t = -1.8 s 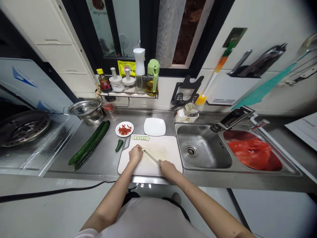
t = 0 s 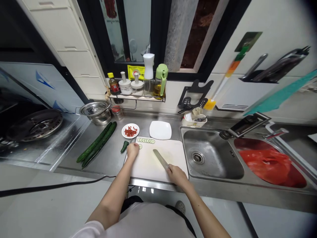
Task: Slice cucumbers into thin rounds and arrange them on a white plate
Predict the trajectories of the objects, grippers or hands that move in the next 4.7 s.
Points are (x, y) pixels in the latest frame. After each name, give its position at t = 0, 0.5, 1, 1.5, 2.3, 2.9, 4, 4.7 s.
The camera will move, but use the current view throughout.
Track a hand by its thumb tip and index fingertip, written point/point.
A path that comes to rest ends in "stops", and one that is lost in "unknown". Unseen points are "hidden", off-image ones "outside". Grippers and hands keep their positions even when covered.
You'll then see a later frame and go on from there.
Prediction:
kitchen knife with black handle: (164, 163) (167, 163) (170, 161) (171, 162) (169, 163) (162, 168) (160, 168) (158, 166)
round cucumber slice: (153, 141) (153, 141) (153, 141) (153, 142) (150, 153) (148, 155) stops
left hand: (138, 146)/(138, 146) (136, 146)/(136, 145) (149, 143)/(149, 140) (153, 142)/(153, 140) (148, 152)/(149, 151) (144, 153)/(146, 152) stops
right hand: (168, 168)/(168, 171) (170, 168)/(170, 170) (174, 167)/(174, 168) (175, 167)/(174, 168) (172, 167)/(172, 167) (166, 171)/(166, 172) (167, 176)/(163, 171) (165, 172)/(162, 169)

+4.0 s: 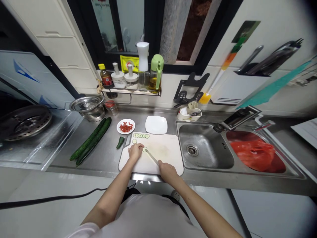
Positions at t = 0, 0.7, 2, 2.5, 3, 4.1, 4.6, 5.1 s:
kitchen knife with black handle: (156, 161) (155, 159) (156, 162) (155, 161) (156, 161) (157, 162) (156, 160) (164, 160)
right hand: (163, 169)/(160, 165) (162, 165)/(158, 163) (164, 170)/(160, 166) (161, 166)/(158, 163) (162, 167)/(159, 165) (163, 168)/(160, 166) (160, 165)/(159, 164) (168, 165)/(168, 166)

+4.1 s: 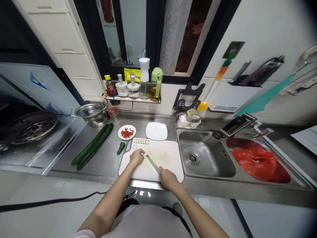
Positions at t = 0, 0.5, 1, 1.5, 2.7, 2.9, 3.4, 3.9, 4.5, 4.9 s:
kitchen knife with black handle: (157, 168) (155, 166) (164, 166) (165, 165) (165, 162) (165, 162) (167, 161) (167, 162) (161, 164) (159, 164)
round cucumber slice: (145, 155) (145, 155) (144, 156) (137, 149) (135, 147) stops
round cucumber slice: (148, 142) (148, 142) (148, 142) (148, 142) (148, 142) (148, 142) (148, 142) (147, 143) (148, 154) (148, 153)
left hand: (141, 156)/(144, 153) (143, 155)/(144, 153) (142, 155)/(143, 153) (137, 150)/(136, 149) (133, 147)/(133, 145) (137, 145)/(138, 143) (147, 141)/(147, 139) (145, 142)/(147, 141) (146, 152)/(146, 151) (144, 151)/(146, 151)
right hand: (162, 174)/(160, 172) (159, 171)/(158, 170) (167, 171)/(167, 172) (168, 169)/(168, 171) (168, 167)/(168, 168) (169, 166)/(168, 167) (169, 166)/(169, 168) (170, 165)/(169, 167) (164, 168)/(164, 169) (163, 169)/(163, 170)

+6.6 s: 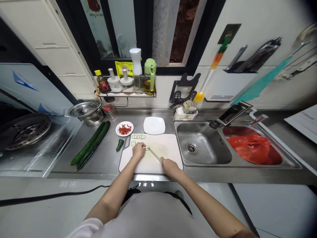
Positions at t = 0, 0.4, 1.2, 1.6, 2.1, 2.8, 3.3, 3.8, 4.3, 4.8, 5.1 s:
kitchen knife with black handle: (159, 159) (158, 158) (158, 158) (159, 159) (159, 159) (159, 158) (164, 158) (164, 155) stops
round cucumber slice: (148, 148) (148, 149) (148, 148) (148, 148) (149, 148) (148, 148) (148, 149) (140, 147) (132, 146) stops
left hand: (144, 148)/(145, 147) (145, 148)/(145, 147) (144, 150)/(145, 146) (145, 149)/(146, 147) (145, 149)/(147, 147) (146, 147)/(147, 147) (146, 148)/(147, 147) (139, 147)/(138, 146) (131, 145)/(130, 144) stops
right hand: (166, 164)/(162, 162) (164, 162)/(161, 161) (165, 164)/(161, 162) (166, 166)/(163, 164) (165, 164)/(162, 163) (163, 163)/(162, 162) (166, 161)/(167, 163) (167, 160)/(168, 160) stops

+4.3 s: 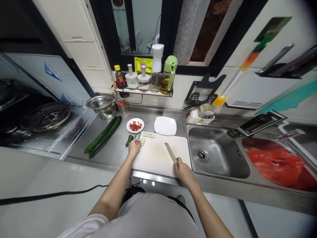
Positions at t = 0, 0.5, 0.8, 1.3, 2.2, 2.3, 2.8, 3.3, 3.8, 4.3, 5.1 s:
kitchen knife with black handle: (173, 157) (173, 157) (173, 157) (174, 157) (174, 157) (174, 157) (174, 158) (169, 162) (167, 162) stops
round cucumber slice: (153, 136) (153, 136) (153, 136) (153, 136) (154, 137) (154, 138) (156, 149) stops
left hand: (140, 143)/(140, 142) (140, 143)/(140, 142) (140, 143)/(141, 142) (142, 142)/(143, 140) (152, 137)/(153, 136) (151, 137)/(153, 136) (154, 148)/(156, 147) stops
right hand: (176, 163)/(177, 161) (176, 162)/(176, 162) (176, 162)/(177, 162) (177, 163)/(177, 163) (177, 163)/(177, 163) (177, 163)/(177, 163) (177, 164)/(177, 163) (172, 167)/(172, 166) (172, 167)/(171, 166) (174, 167)/(172, 166) (175, 167)/(170, 164)

